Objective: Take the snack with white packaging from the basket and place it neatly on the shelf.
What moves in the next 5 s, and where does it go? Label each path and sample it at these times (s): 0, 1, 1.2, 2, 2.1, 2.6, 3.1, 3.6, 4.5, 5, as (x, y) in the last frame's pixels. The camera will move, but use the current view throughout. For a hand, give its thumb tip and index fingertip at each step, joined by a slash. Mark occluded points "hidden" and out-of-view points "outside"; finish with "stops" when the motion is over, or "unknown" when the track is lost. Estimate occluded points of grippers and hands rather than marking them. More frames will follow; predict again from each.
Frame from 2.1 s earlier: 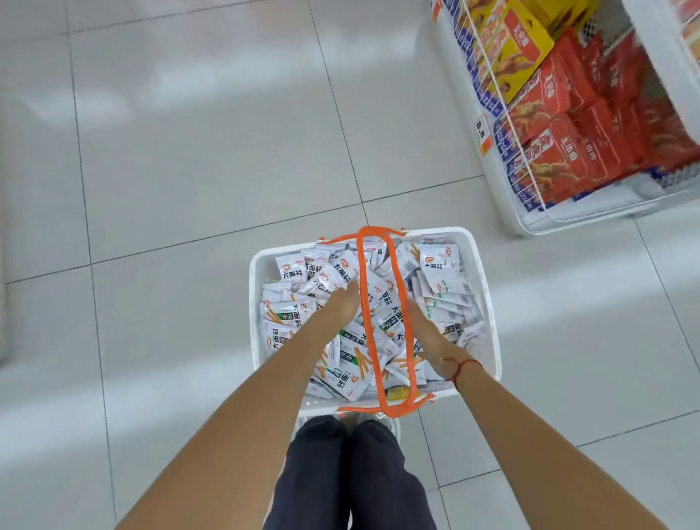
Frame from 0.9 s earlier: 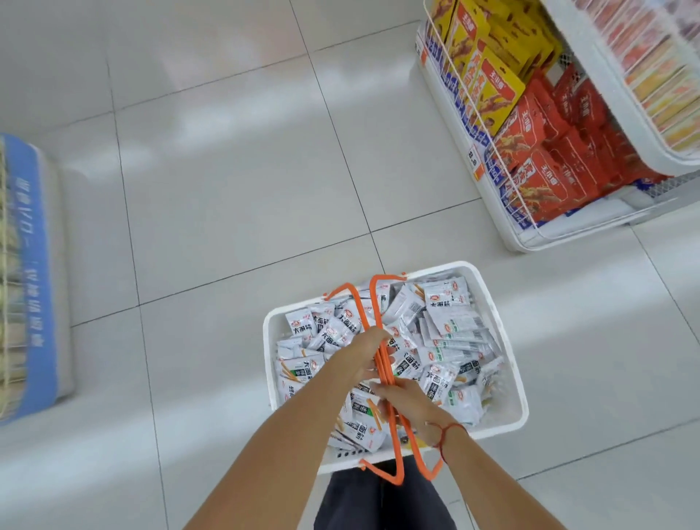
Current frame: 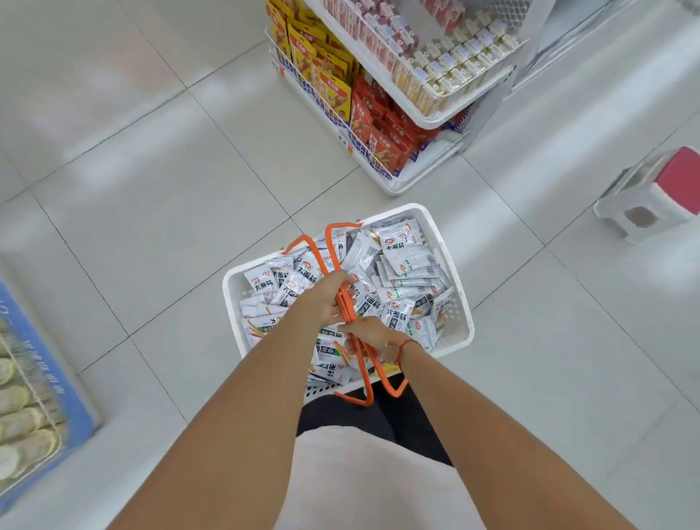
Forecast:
white shopping basket with orange handles: (348, 304) (592, 171) (616, 145) outside outside outside outside outside (631, 67) (622, 78)
left hand: (357, 284)/(355, 289) (587, 143)/(597, 150) (631, 113)/(641, 119) outside outside outside outside outside (624, 61)/(623, 61) (586, 87)/(572, 72)
right hand: (340, 330)/(345, 337) (582, 188)/(596, 192) (619, 159)/(634, 162) outside outside outside outside outside (663, 54)/(665, 48) (641, 43)/(628, 34)

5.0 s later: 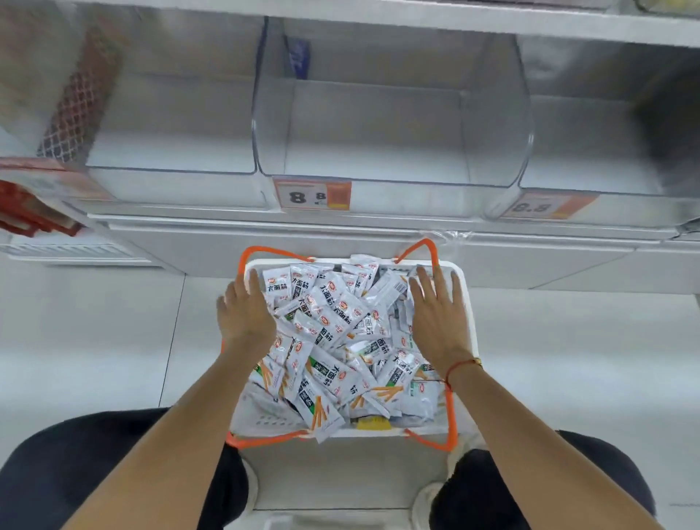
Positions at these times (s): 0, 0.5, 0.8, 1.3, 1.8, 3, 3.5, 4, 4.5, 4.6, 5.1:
stack of white snack packets: hidden hidden hidden (297, 339) (291, 334) (232, 306) (226, 325) (257, 284) (270, 307) (272, 299) (226, 302)
left hand: (256, 311)/(247, 268) (291, 303)/(293, 294) (302, 318)/(286, 296) (283, 348)/(284, 320) (282, 342)/(275, 298) (234, 318)/(236, 297) (223, 331)/(227, 315) (250, 290)/(264, 288) (265, 284)/(288, 299) (266, 283)/(278, 288) (212, 296)/(233, 299)
right hand: (427, 313)/(416, 278) (417, 325)/(407, 306) (325, 325)/(340, 308) (284, 362)/(307, 332) (297, 349)/(306, 345) (275, 343)/(292, 326) (317, 363)/(315, 361) (302, 344)/(305, 314) (269, 297)/(285, 261) (263, 286)/(278, 254) (279, 338)/(282, 322)

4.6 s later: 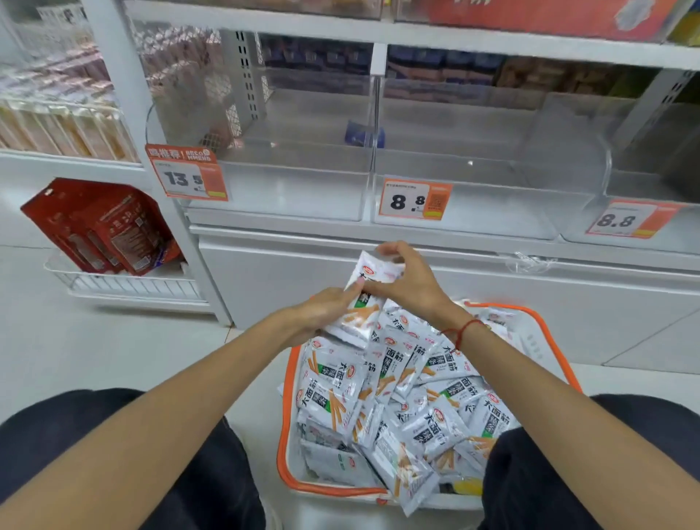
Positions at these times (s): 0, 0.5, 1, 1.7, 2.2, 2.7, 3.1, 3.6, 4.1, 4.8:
stack of white snack packets: (363, 299) (308, 310) (329, 332) (285, 322) (278, 309) (291, 255) (311, 233) (290, 149) (255, 128) (242, 118)
left hand: (364, 276)/(363, 298) (296, 301)/(316, 306) (321, 308)/(339, 326) (282, 314)/(292, 314) (271, 297)/(290, 307) (293, 238)/(313, 245) (302, 219)/(328, 223) (278, 136)/(292, 150) (243, 124)/(252, 122) (240, 118)/(223, 110)
right hand: (361, 279)/(375, 252) (351, 368)/(352, 352) (332, 314)/(334, 296) (334, 384)/(345, 377) (309, 303)/(317, 295) (294, 263)/(314, 249) (310, 250)/(308, 218) (284, 138)/(277, 162) (259, 134)/(257, 139) (244, 124)/(257, 117)

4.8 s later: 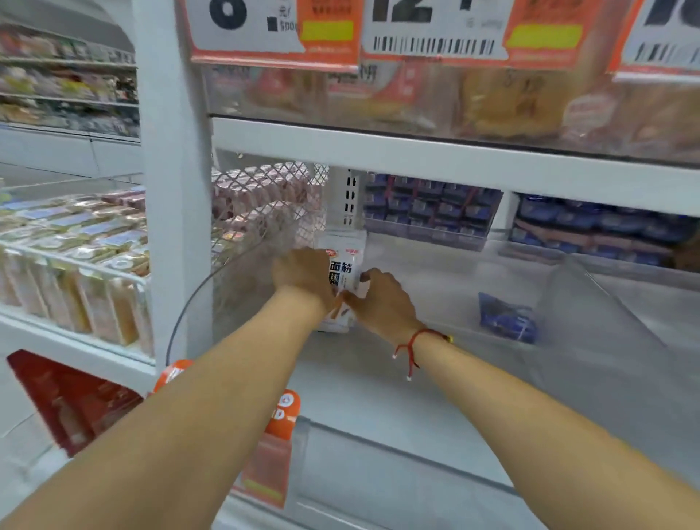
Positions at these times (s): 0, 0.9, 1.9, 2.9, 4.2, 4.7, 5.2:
left hand: (338, 279)/(316, 266) (325, 280)/(329, 267) outside outside outside outside outside
right hand: (341, 288)/(359, 277) (332, 309)/(336, 278) outside outside outside outside outside

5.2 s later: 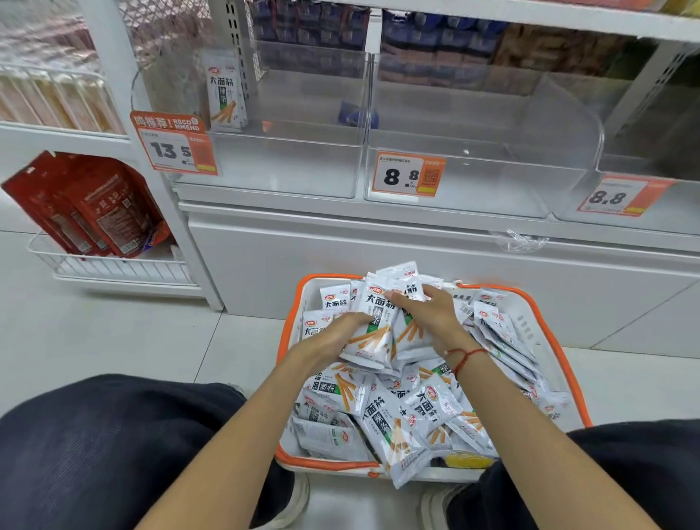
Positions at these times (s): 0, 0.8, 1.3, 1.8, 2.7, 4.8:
stack of white snack packets: (372, 323) (349, 311) (306, 306) (338, 310) (270, 157) (223, 102)
left hand: (367, 313)/(380, 326) (342, 304)/(360, 304) (298, 298)/(309, 298) (327, 303)/(348, 302) (250, 137)/(265, 145) (200, 115)/(200, 120)
right hand: (381, 286)/(397, 289) (364, 288)/(368, 271) (354, 373)/(354, 360) (345, 313)/(353, 293) (266, 138)/(257, 140) (224, 124)/(228, 116)

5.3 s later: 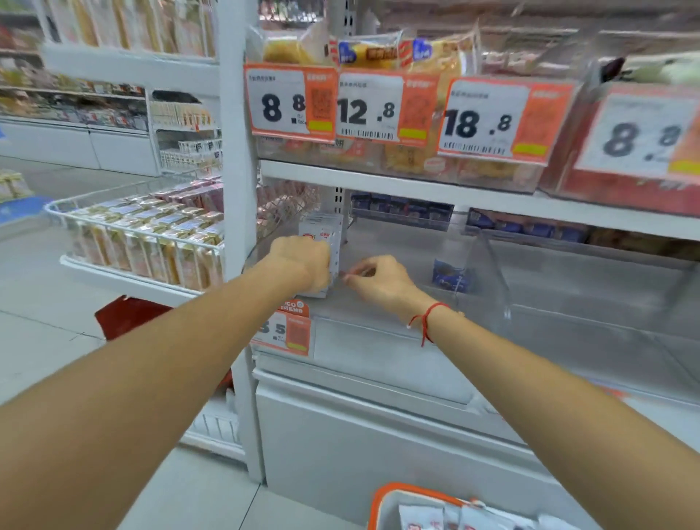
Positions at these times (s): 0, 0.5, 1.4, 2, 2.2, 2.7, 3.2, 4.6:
left hand: (320, 268)/(318, 263) (409, 408)/(411, 404) outside outside outside outside outside outside
right hand: (347, 277)/(346, 277) (449, 449)/(445, 460) outside outside outside outside outside outside

